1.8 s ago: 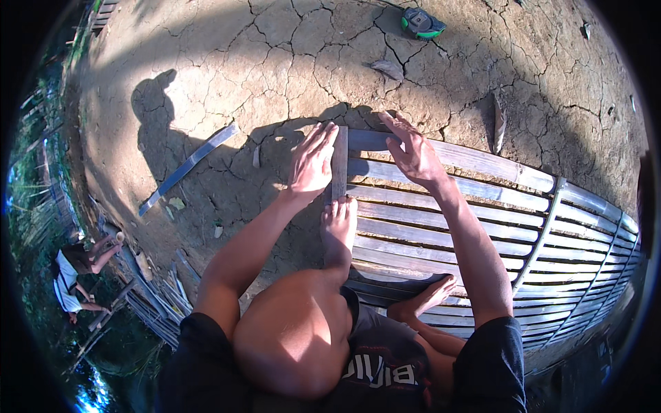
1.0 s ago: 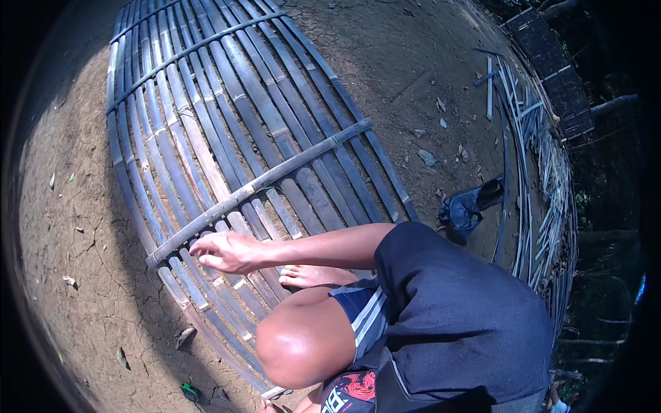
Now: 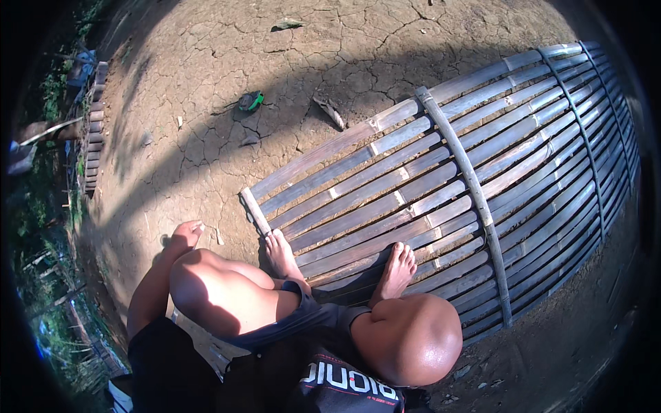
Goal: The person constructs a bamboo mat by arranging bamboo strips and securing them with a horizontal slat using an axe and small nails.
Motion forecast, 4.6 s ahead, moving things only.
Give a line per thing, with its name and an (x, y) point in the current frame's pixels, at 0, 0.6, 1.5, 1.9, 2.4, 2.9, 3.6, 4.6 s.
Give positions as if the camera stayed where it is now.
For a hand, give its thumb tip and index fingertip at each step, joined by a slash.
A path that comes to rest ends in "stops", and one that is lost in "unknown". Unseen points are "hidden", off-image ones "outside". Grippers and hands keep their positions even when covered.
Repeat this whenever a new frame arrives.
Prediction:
black plastic bag: (470, 391) (549, 347) (306, 75) (312, 92) (317, 107) (295, 104) (300, 105) (301, 108)
left hand: (189, 229)/(190, 225) (224, 235)/(220, 233) (246, 213)/(249, 209) (322, 60)/(320, 34) (320, 58)/(319, 60) (295, 65)/(296, 63) (278, 98)/(279, 86) (265, 159)/(270, 148)
right hand: (388, 321)/(401, 315) (575, 361)/(570, 357) (302, 122)/(305, 108) (344, 90)/(357, 111) (339, 90)/(338, 90) (309, 97)/(326, 84) (496, 233)/(498, 232) (534, 222)/(528, 226)

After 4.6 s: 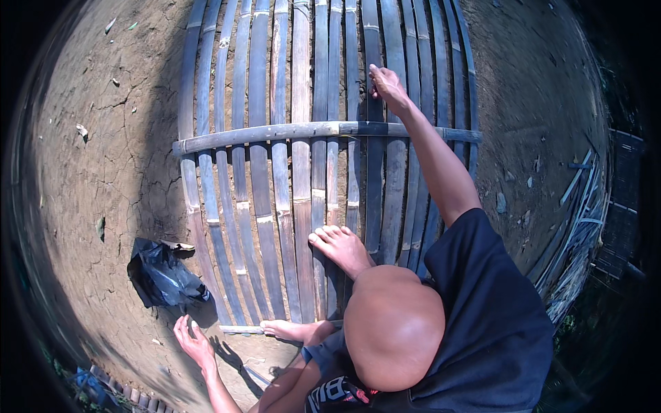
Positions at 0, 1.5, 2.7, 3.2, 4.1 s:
left hand: (192, 327)/(186, 320) (241, 348)/(239, 344) (242, 347)/(241, 343) (243, 333)/(243, 329) (228, 334)/(227, 333)
right hand: (360, 70)/(365, 77) (154, 213)/(157, 206) (154, 212)/(151, 207) (159, 179)/(158, 172) (150, 217)/(153, 215)

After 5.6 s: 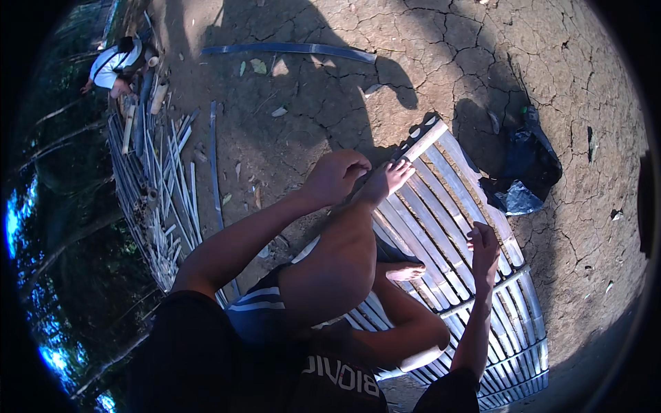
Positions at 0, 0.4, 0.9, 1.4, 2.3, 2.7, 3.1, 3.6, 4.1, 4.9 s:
left hand: (359, 174)/(362, 168) (222, 324)/(222, 321) (264, 379)/(268, 376) (288, 410)/(291, 408) (209, 334)/(209, 333) (196, 307)/(196, 306) (217, 325)/(218, 322) (269, 399)/(270, 396) outside outside
right hand: (475, 231)/(474, 226) (474, 342)/(473, 338) unknown

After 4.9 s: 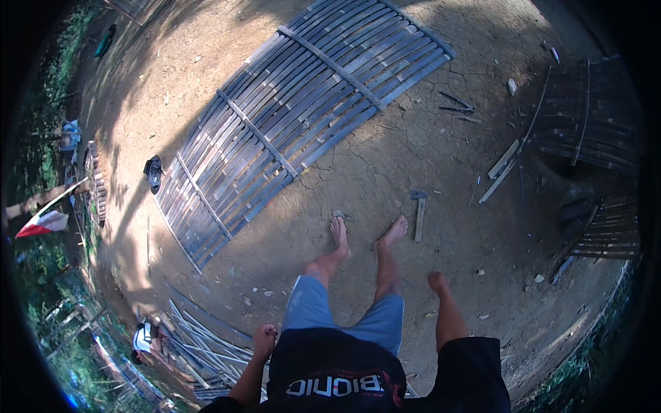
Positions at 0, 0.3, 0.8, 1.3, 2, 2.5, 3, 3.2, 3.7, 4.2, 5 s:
wooden-handled axe: (419, 213) (419, 213) (428, 204) (420, 259) outside outside outside outside outside outside outside
left hand: (273, 329)/(274, 330) (302, 325)/(302, 326) (311, 347)/(311, 348) (340, 352)/(342, 349) outside outside/(547, 411) (575, 396)/(576, 394) (573, 395)/(575, 391) (568, 400)/(570, 397) outside/(560, 412) outside
right hand: (431, 272)/(429, 272) (441, 223)/(449, 220) (427, 225)/(436, 226) (433, 268)/(441, 265) outside outside outside outside outside outside outside

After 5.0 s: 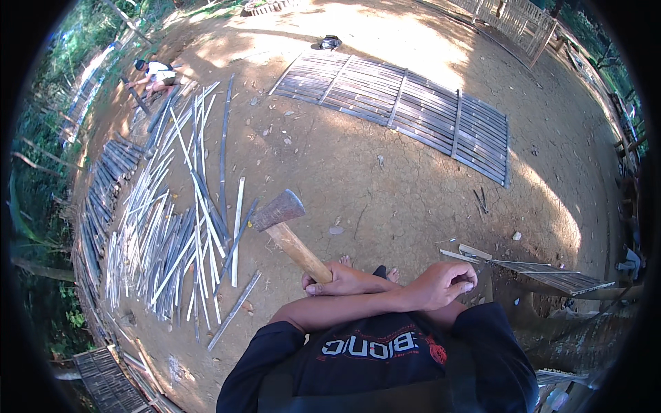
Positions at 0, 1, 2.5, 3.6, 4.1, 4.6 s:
wooden-handled axe: (293, 240) (283, 248) (307, 229) (419, 236) (366, 194) (322, 103)
left hand: (470, 286)/(471, 282) (469, 293)/(471, 290) (479, 268)/(480, 264) (239, 174)/(242, 170) (147, 105)/(151, 105) (102, 99)/(105, 100)
right hand: (308, 291)/(307, 288) (308, 294)/(304, 290) (325, 281)/(319, 277) (418, 245)/(418, 247) (363, 200)/(366, 207) (322, 112)/(327, 116)

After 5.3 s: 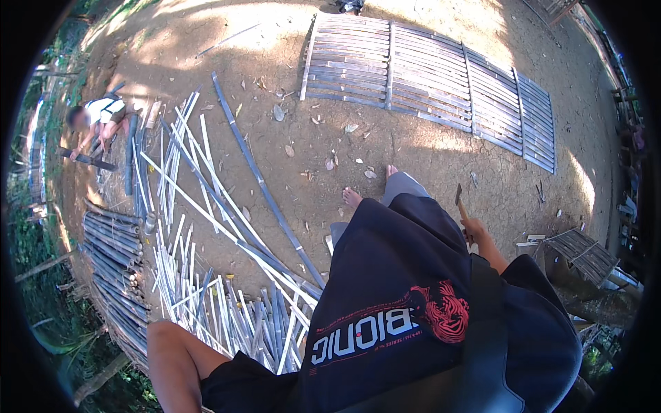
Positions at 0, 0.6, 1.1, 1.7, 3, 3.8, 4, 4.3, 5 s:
wooden-handled axe: (462, 208) (421, 156) (407, 114) (382, 104) (347, 35) (348, 3) outside outside (334, 11)
left hand: outside outside (38, 252)/(24, 221) (224, 109)/(229, 109) (229, 39)/(231, 39) outside outside outside (316, 15)/(316, 15)
right hand: (462, 219)/(464, 224) (424, 170)/(426, 176) (407, 126)/(409, 132) (371, 110)/(372, 119) (343, 38)/(344, 45) (345, 1)/(346, 8) outside outside (337, 10)/(340, 13)

